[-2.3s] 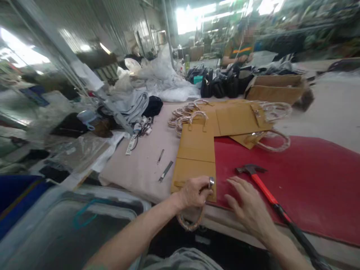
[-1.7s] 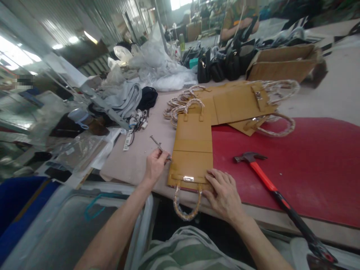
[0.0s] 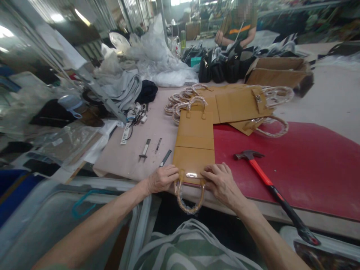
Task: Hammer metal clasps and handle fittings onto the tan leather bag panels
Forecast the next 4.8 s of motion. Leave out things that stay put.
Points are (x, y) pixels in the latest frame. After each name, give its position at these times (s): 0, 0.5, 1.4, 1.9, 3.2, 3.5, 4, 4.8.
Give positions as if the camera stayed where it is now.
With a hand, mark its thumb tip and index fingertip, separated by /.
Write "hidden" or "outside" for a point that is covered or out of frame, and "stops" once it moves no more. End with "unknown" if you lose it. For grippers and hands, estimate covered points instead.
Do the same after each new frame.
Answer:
flat dark metal chisel: (165, 157) (165, 157) (165, 157) (165, 157) (166, 157) (167, 159) (182, 162) (186, 166)
left hand: (175, 178)/(179, 181) (172, 181)/(184, 176) (179, 183)/(190, 176) (162, 151)/(166, 150) (163, 161)/(162, 163) (171, 160)/(167, 160) (186, 163)/(182, 163) (188, 170)/(190, 167)
right hand: (207, 180)/(201, 176) (209, 179)/(204, 182) (216, 187)/(206, 176) (216, 184)/(210, 172) (217, 187)/(208, 173) stops

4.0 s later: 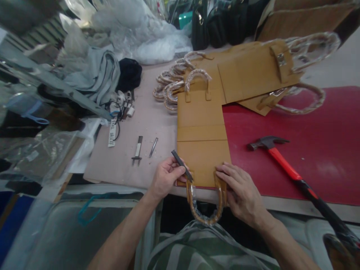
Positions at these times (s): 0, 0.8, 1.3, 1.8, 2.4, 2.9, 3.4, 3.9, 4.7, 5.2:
claw hammer with red and black handle: (297, 179) (297, 179) (297, 179) (297, 179) (297, 179) (297, 179) (297, 179) (297, 179) (293, 179) (342, 214)
flat dark metal chisel: (182, 165) (189, 169) (191, 171) (194, 172) (195, 174) (197, 179) (197, 177) (198, 176) (200, 174) (201, 171)
left hand: (188, 167)/(183, 164) (192, 173)/(194, 169) (194, 174)/(196, 171) (197, 174)/(200, 173) (197, 176)/(200, 174) (198, 179)/(203, 177) (197, 177)/(202, 176) (200, 177)/(204, 176) stops
right hand: (228, 188)/(216, 174) (228, 190)/(215, 174) (228, 190)/(216, 174) (227, 188)/(215, 174) (227, 189)/(216, 174) (228, 188)/(216, 175) (228, 188)/(216, 175) (228, 188)/(216, 175) (288, 177)/(292, 180) (295, 200)/(299, 212)

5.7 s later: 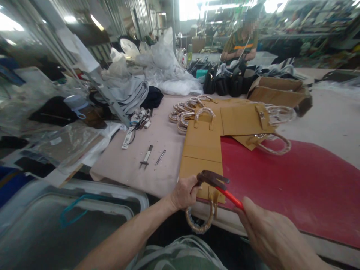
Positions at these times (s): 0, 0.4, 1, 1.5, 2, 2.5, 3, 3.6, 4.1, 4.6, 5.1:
claw hammer with red and black handle: (245, 208) (264, 196) (267, 205) (267, 205) (267, 205) (267, 205) (267, 205) (266, 212) (292, 215) (258, 220) (260, 194)
flat dark metal chisel: (198, 183) (199, 183) (200, 185) (198, 177) (200, 180) (204, 186) (203, 181) (204, 181) (205, 181) (203, 185) (205, 183)
right hand: (245, 210)/(249, 217) (257, 191)/(262, 206) (213, 195)/(210, 184) (214, 195)/(210, 183) (214, 196)/(209, 183) (214, 195)/(210, 183) (214, 195)/(210, 184) (261, 205)/(268, 210) (268, 208)/(275, 222) (262, 219)/(266, 229) (256, 189)/(255, 192)

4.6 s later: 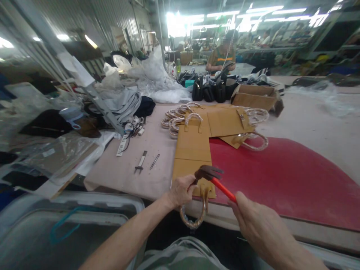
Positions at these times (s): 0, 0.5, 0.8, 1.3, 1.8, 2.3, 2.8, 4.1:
claw hammer with red and black handle: (239, 202) (247, 186) (246, 186) (246, 186) (246, 186) (246, 186) (246, 186) (248, 188)
flat dark metal chisel: (195, 181) (196, 179) (194, 176) (162, 161) (159, 166) stops
thin round metal punch: (154, 161) (154, 161) (154, 161) (154, 161) (158, 157) (185, 170) (187, 175) (193, 179)
left hand: (194, 185)/(197, 184) (195, 185)/(196, 185) (196, 181)/(197, 181) (160, 165)/(159, 168) (159, 159)/(157, 160) (191, 168)/(186, 164) (192, 169)/(188, 171) (195, 179)/(196, 184)
right hand: (241, 201)/(247, 210) (243, 181)/(243, 185) (201, 191)/(200, 177) (202, 191)/(199, 177) (201, 189)/(199, 176) (201, 190)/(199, 177) (201, 190)/(199, 177) (246, 187)/(249, 189)

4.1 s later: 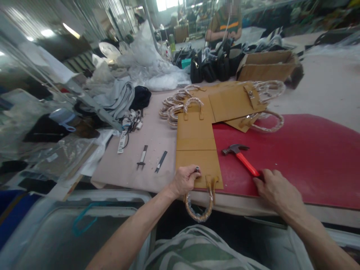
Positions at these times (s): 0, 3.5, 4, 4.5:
tan leather bag panel with handles: (196, 150) (144, 176) hidden hidden
claw hammer with red and black handle: (259, 177) hidden hidden (253, 167)
thin round metal punch: (197, 171) hidden (164, 159) (164, 159)
left hand: (198, 172)/(201, 176) (98, 196)/(107, 182) unknown

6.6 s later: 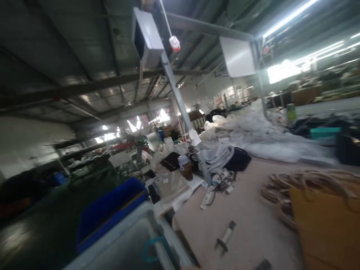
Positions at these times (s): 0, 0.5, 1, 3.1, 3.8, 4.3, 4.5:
two-pronged metal punch: (227, 235) (227, 235) (227, 235) (224, 235) outside outside outside

